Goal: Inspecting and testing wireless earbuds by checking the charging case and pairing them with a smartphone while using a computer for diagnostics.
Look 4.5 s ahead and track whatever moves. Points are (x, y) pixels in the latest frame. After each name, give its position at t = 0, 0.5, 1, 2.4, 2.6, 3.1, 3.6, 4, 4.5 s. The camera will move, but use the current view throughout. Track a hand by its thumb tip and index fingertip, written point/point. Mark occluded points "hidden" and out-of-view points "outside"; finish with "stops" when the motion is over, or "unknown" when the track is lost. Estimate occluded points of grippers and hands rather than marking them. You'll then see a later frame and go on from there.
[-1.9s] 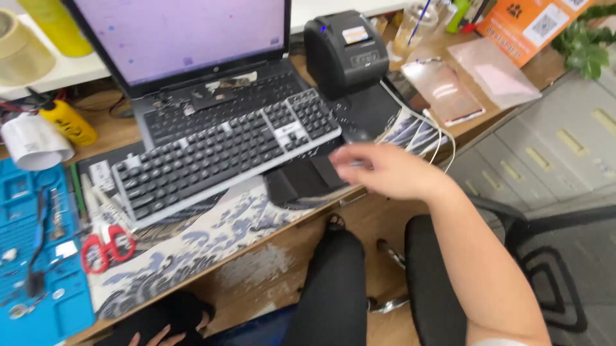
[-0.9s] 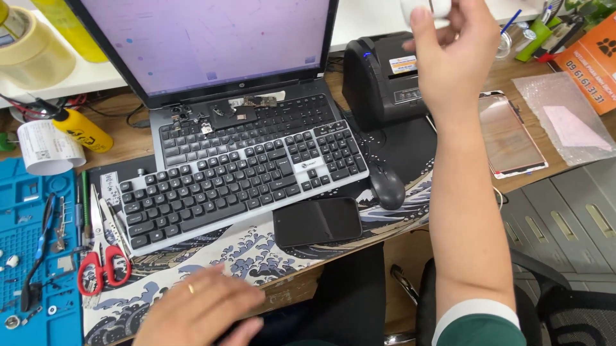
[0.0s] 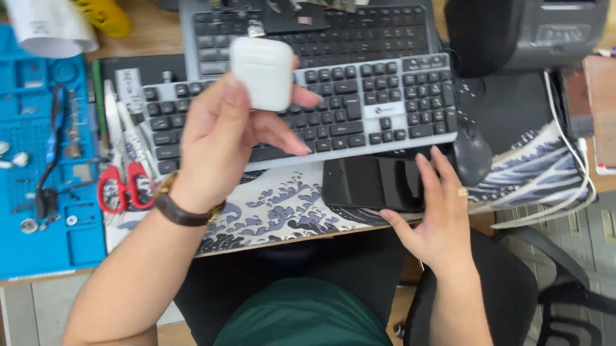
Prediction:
white earbud charging case: (262, 73) (260, 83) (297, 105) (286, 118) (291, 113) (283, 109) (287, 106) (291, 110) (290, 154)
white wireless earbud: hidden hidden hidden (302, 110) (310, 105) (332, 91) (389, 44) (362, 65) hidden
white wireless earbud: hidden hidden hidden (292, 98) (299, 97) (283, 92) (283, 89) (289, 96) (308, 141)
black smartphone: (373, 184) (311, 193) stops
left hand: (234, 94)/(286, 66) (233, 99)/(285, 69) (288, 125)/(308, 104) (269, 104)/(289, 124) (280, 108)/(282, 123) (257, 95)/(285, 116) (259, 91)/(288, 114) (267, 97)/(293, 122) (287, 114)/(271, 162)
right hand: (383, 211)/(419, 159) (327, 222)/(341, 174) (299, 112)/(307, 90) (305, 142)/(312, 124) (302, 100)/(320, 118) (342, 88)/(333, 83) (390, 25)/(365, 49) (361, 44)/(353, 61) (309, 153)/(300, 127)

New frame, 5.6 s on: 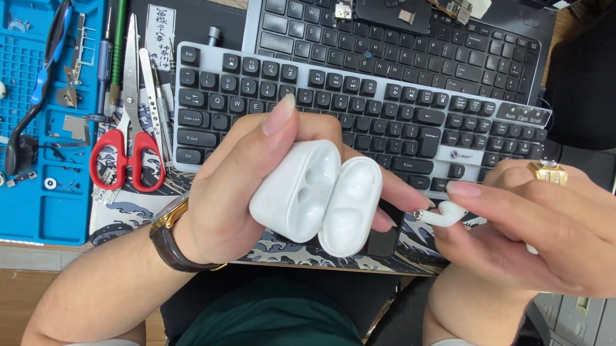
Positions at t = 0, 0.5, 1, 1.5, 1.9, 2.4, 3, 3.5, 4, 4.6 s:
white earbud charging case: (310, 195) (305, 190) (305, 191) (309, 203) (311, 205) (360, 158) (391, 179) (361, 105) (347, 112) (343, 150)
white wireless earbud: hidden hidden hidden hidden hidden (581, 211) (554, 200) (555, 195) (552, 193) (546, 196)
white wireless earbud: (441, 214) (434, 211) (435, 208) (431, 200) (429, 197) (522, 192) (490, 177) (489, 170) (486, 165) (479, 168)
left hand: (291, 104)/(318, 204) (285, 106)/(335, 199) (285, 109)/(327, 203) (292, 122)/(339, 216) (305, 128)/(337, 215) (290, 161)/(355, 117) (339, 195)/(383, 139) (362, 135)/(372, 40) (333, 110)/(380, 72) (395, 184)/(394, 128)
right hand: (437, 203)/(467, 179) (431, 194)/(462, 185) (431, 185)/(459, 189) (436, 172)/(460, 188) (430, 192)/(443, 191) (481, 191)/(524, 183) (469, 184)/(514, 163) (469, 180)/(512, 154) (470, 180)/(506, 149) (462, 185)/(498, 151)

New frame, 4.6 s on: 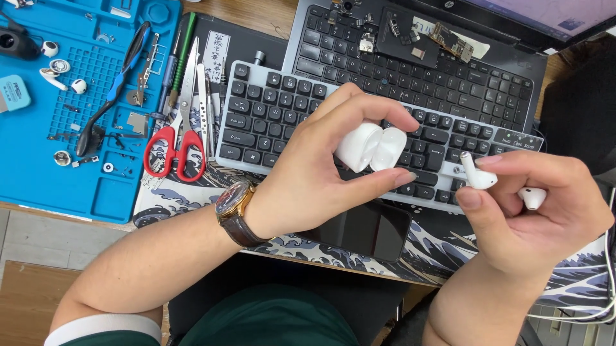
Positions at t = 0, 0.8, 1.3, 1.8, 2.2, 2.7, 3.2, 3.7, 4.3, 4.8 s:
white earbud charging case: (369, 147) (379, 183) (385, 168) (393, 164) (383, 154) (415, 156) (419, 157) (416, 158) (417, 171) (410, 180)
white wireless earbud: (532, 198) (470, 206) (491, 190) (521, 169) (479, 185) (475, 182) (434, 162) (434, 166) (430, 186) (435, 197)
white wireless earbud: (477, 174) (402, 184) (393, 160) (401, 148) (391, 134) (407, 162) (410, 155) (410, 159) (429, 163) (431, 170)
left hand: (409, 176)/(410, 131) (408, 223)/(435, 151) (415, 202)/(432, 142) (420, 200)/(431, 137) (419, 187)/(408, 132) (412, 177)/(436, 142) (419, 190)/(423, 122) (417, 192)/(425, 126) (413, 183)/(445, 129) (409, 186)/(448, 140)
right hand: (463, 187)/(493, 161) (397, 188)/(414, 170) (460, 186)/(443, 161) (499, 170)/(498, 147) (511, 165)/(487, 155) (466, 191)/(479, 161) (465, 175)/(465, 135) (455, 175)/(454, 141) (421, 199)/(437, 172) (443, 213)/(439, 180)

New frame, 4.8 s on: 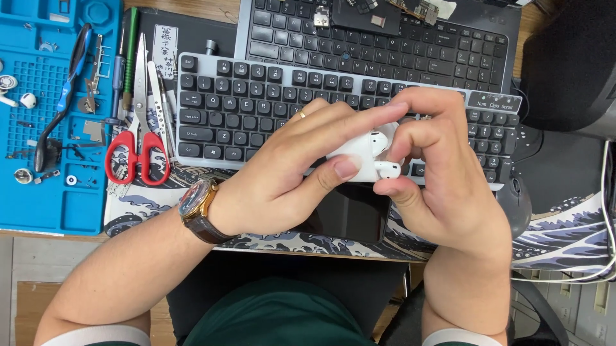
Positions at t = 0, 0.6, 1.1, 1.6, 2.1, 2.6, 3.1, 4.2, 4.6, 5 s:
white earbud charging case: (358, 156) (359, 161) (361, 160) (363, 149) (356, 150) (353, 134) (353, 136) (368, 148) (334, 157) (330, 153)
white wireless earbud: (388, 170) (389, 178) (389, 179) (379, 149) (374, 164) (368, 179) (363, 193) (369, 193) (346, 182) (326, 172)
white wireless earbud: (378, 142) (377, 148) (377, 149) (354, 163) hidden hidden hidden hidden (347, 154) (340, 155)
left hand: (354, 162)/(395, 108) (350, 162)/(401, 116) (352, 162)/(400, 117) (355, 148)/(372, 125) (353, 156)/(357, 156) (351, 141)/(364, 154) (345, 153)/(350, 153) (357, 169)/(367, 163) (324, 187)/(314, 163) (319, 184)/(309, 155)
right hand: (393, 187)/(395, 152) (393, 195)/(395, 160) (391, 196)/(395, 160) (371, 194)/(423, 166) (322, 180)/(372, 176) (343, 159)/(367, 151) (334, 212)/(377, 194) (335, 203)/(386, 180) (340, 200)/(390, 180) (371, 220)/(388, 196)

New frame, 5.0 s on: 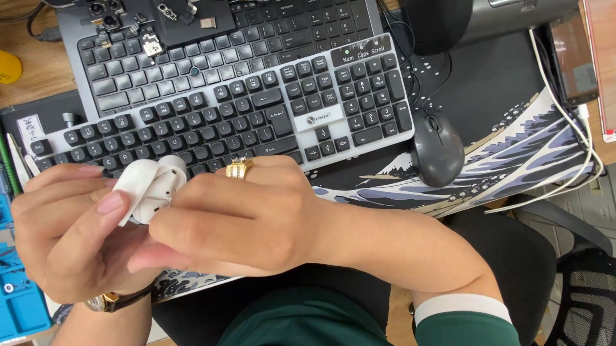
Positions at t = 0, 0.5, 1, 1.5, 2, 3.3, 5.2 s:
white earbud charging case: (149, 188) (57, 210) (5, 237) (96, 192) (166, 191) (160, 205) hidden
white wireless earbud: (152, 209) hidden hidden hidden (194, 198) (157, 217) hidden
white wireless earbud: (166, 185) hidden hidden hidden (169, 187) (145, 217) hidden
left hand: (149, 224)/(114, 203) (69, 221)/(21, 245) (20, 257)/outside (113, 209)/outside (169, 217)/(160, 155) (149, 214)/(105, 161) unknown
right hand: (133, 264)/(157, 226) (154, 265)/(157, 266) (154, 269)/(156, 266) (155, 225)/(166, 202) (174, 174)/(182, 164) (183, 204)/(195, 154) outside

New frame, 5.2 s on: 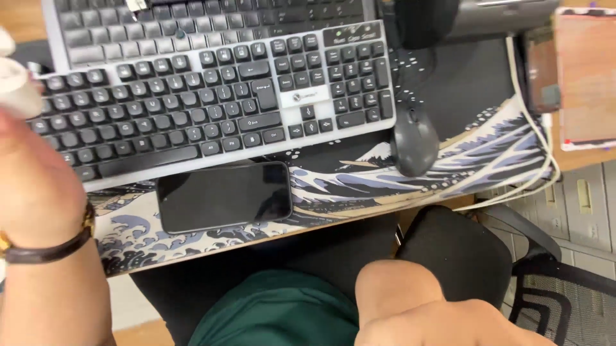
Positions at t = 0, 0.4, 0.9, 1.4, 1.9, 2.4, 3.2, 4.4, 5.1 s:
white earbud charging case: hidden outside outside (84, 176) (88, 175) (87, 175) (91, 169) (232, 271) (228, 331)
white wireless earbud: hidden hidden hidden hidden hidden hidden hidden (237, 288) (292, 326)
black computer mouse: (414, 140) (414, 140) (418, 114) (428, 96) (423, 91) (425, 92) (425, 95) hidden hidden
right hand: (326, 330)/outside outside (452, 113)/(471, 78) (414, 110)/(421, 79) (403, 100)/(416, 71) (405, 103)/(419, 74) (409, 107)/(416, 79) (245, 264)/(245, 258) (293, 327)/(302, 334)

